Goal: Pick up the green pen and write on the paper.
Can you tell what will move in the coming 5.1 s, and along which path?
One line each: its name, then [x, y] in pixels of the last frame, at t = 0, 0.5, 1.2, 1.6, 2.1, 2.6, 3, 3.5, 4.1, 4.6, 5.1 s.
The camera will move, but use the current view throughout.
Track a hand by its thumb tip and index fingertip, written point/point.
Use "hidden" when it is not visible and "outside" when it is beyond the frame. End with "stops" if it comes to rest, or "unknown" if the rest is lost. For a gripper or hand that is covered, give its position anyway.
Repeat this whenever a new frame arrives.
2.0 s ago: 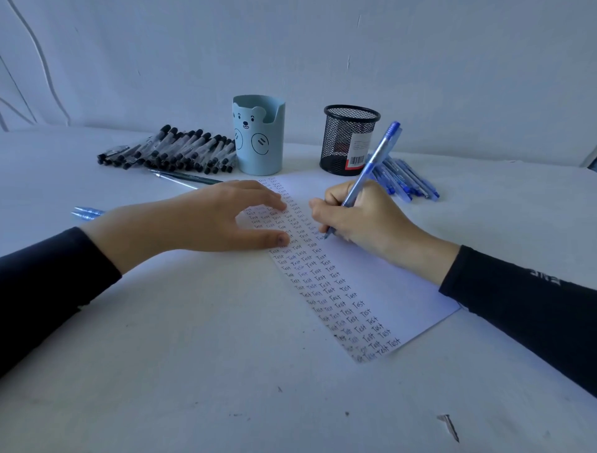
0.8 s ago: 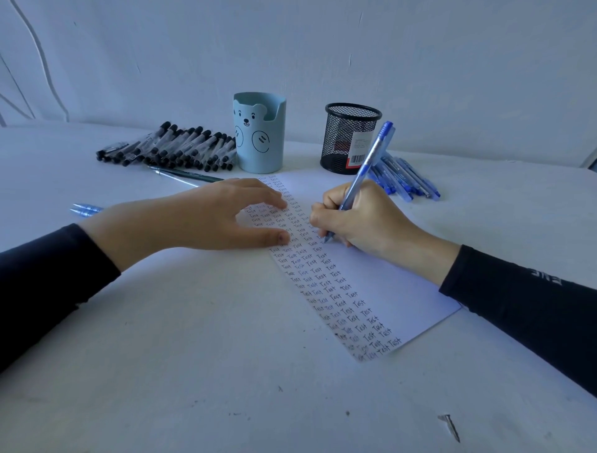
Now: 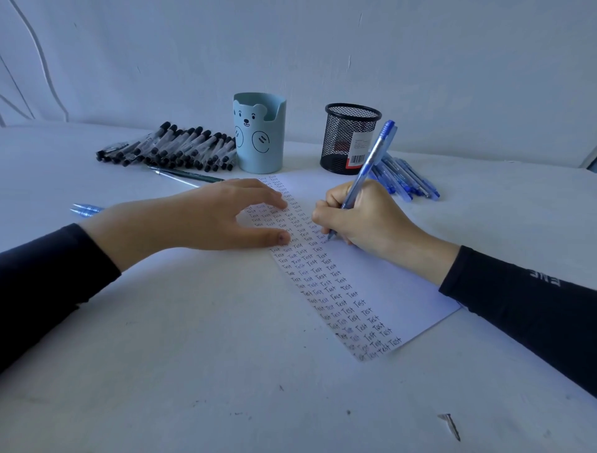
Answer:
blue ballpoint pen: [363, 177] [374, 181] [422, 108] [426, 175] hidden hidden hidden hidden hidden hidden hidden
blue ballpoint pen: [91, 207] [91, 207] [91, 207] [91, 207] [91, 207] [85, 224] [178, 183] [289, 208] [405, 156] [396, 175] [397, 179]
left hand: [288, 238]/[292, 207] [286, 240]/[292, 206] [286, 240]/[293, 207] [287, 242]/[295, 208] [212, 216]/[209, 210] [154, 236]/[165, 226] [239, 178]/[235, 178] [251, 168]/[256, 159] [281, 229]/[288, 201] [281, 232]/[287, 204] [280, 234]/[294, 205]
right hand: [313, 212]/[337, 232] [359, 147]/[329, 171] [425, 100]/[425, 100] [428, 178]/[432, 173] [344, 188]/[335, 190] [339, 201]/[328, 203] [339, 200]/[328, 202] [320, 219]/[320, 214] [431, 84]/[368, 125] [367, 140]/[330, 155] [316, 197]/[344, 214]

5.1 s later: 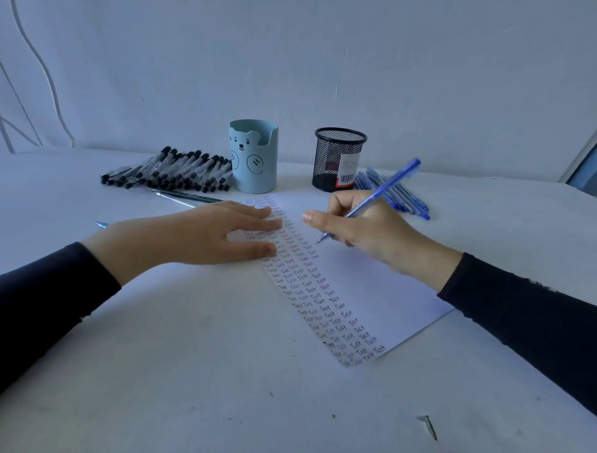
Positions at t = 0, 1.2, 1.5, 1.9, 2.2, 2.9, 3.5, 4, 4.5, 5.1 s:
blue ballpoint pen: [368, 201] [346, 205] [347, 205] [347, 204] [349, 204] [346, 197] [371, 144] [408, 180] hidden hidden
blue ballpoint pen: [104, 225] [104, 225] [104, 225] [104, 225] [104, 225] [104, 225] [104, 225] [104, 225] [104, 225] [254, 208]
left hand: [273, 250]/[286, 223] [273, 251]/[287, 224] [273, 251]/[287, 224] [273, 251]/[286, 224] [273, 251]/[287, 224] [272, 251]/[286, 224] [272, 251]/[287, 223] [271, 253]/[288, 226] [247, 220]/[251, 214] [251, 220]/[252, 210]
right hand: [306, 216]/[331, 231] [308, 228]/[342, 239] [309, 228]/[341, 238] [310, 229]/[343, 237] [311, 230]/[341, 239] [332, 189]/[307, 191] [366, 151]/[355, 144] [402, 191]/[397, 181] [337, 211]/[326, 215] [327, 223]/[314, 227]

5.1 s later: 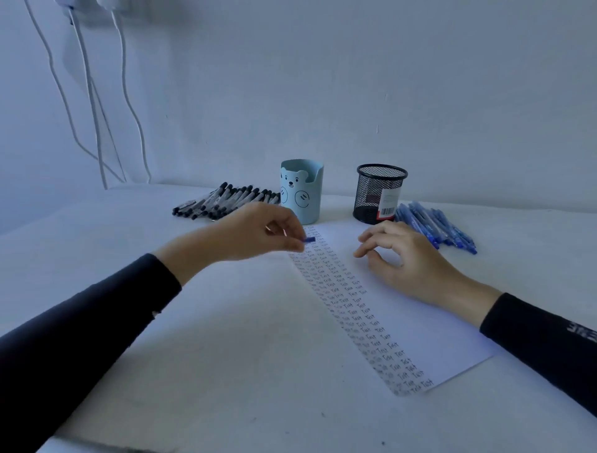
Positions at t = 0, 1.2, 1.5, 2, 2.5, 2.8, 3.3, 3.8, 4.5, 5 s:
blue ballpoint pen: [304, 240] [420, 223] [417, 227] [398, 242] [401, 244] [400, 245] [401, 245] [401, 244] [409, 241] [397, 240]
left hand: [301, 250]/[301, 241] [325, 279]/[330, 257] [323, 281]/[331, 256] [319, 277]/[333, 257] stops
right hand: [371, 255]/[358, 258] [441, 172]/[402, 202] [390, 195]/[362, 208] [372, 240]/[351, 240] [354, 264]/[381, 277] [350, 266]/[380, 279] [353, 269]/[386, 279] [354, 271]/[386, 279] [360, 255]/[382, 277] [383, 213]/[360, 227]

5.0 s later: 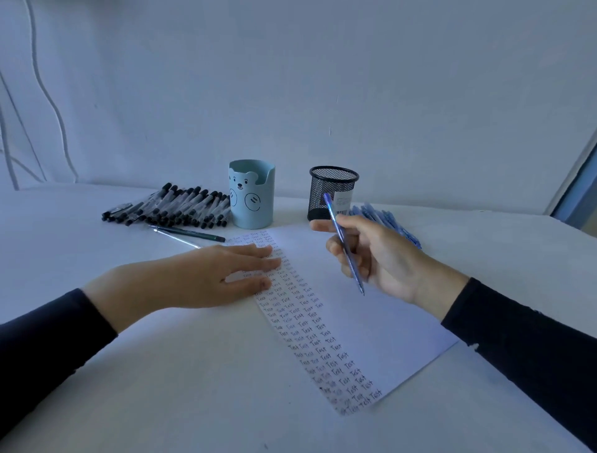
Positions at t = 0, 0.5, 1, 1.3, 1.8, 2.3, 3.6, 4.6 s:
blue ballpoint pen: [344, 245] [341, 228] [365, 196] [401, 208] hidden hidden hidden hidden
white and silver pen: [177, 238] [177, 238] [177, 238] [177, 238] [177, 238] [194, 245] [355, 219] [358, 254]
left hand: [268, 285]/[285, 262] [268, 284]/[287, 260] [268, 286]/[287, 263] [267, 286]/[288, 265] [267, 271]/[284, 250] [196, 246]/[207, 242] [278, 280]/[284, 264] [279, 294]/[288, 267]
right hand: [332, 217]/[309, 231] [342, 202]/[324, 205] [369, 180]/[365, 185] [402, 215]/[403, 212] [377, 224]/[374, 228] [334, 253]/[328, 256] [336, 220]/[343, 216] [307, 273]/[337, 292]

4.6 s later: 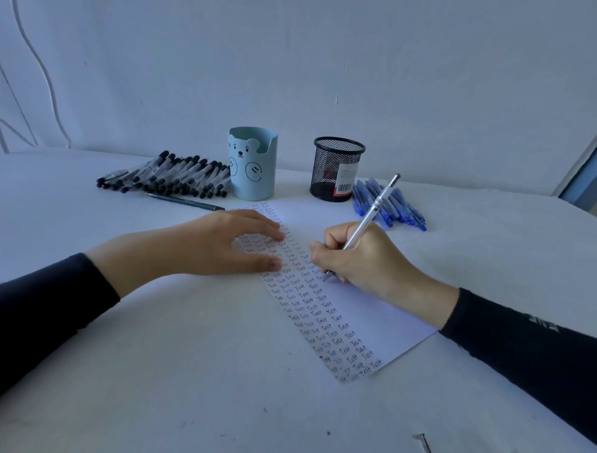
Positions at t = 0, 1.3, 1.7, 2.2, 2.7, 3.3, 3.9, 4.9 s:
white and silver pen: [363, 226] [361, 225] [361, 225] [376, 223] outside hidden outside outside
left hand: [280, 266]/[289, 239] [280, 265]/[289, 239] [279, 264]/[289, 239] [280, 263]/[287, 241] [435, 274]/[438, 269] outside outside outside
right hand: [309, 245]/[340, 265] [310, 251]/[339, 267] [312, 249]/[340, 267] [318, 230]/[336, 259] [509, 226]/[513, 283] outside outside outside

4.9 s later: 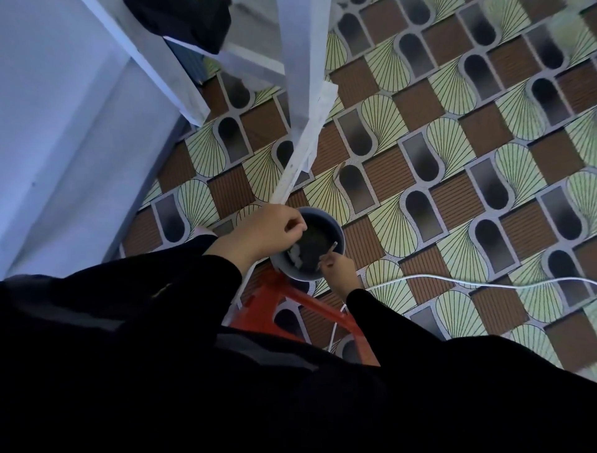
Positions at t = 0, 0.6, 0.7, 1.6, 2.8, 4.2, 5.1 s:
left hand: [304, 224]/[304, 227] [322, 150]/[331, 153] [305, 108]/[323, 108] unknown
right hand: [322, 262]/[320, 267] [323, 198]/[317, 193] [321, 179]/[314, 173] unknown

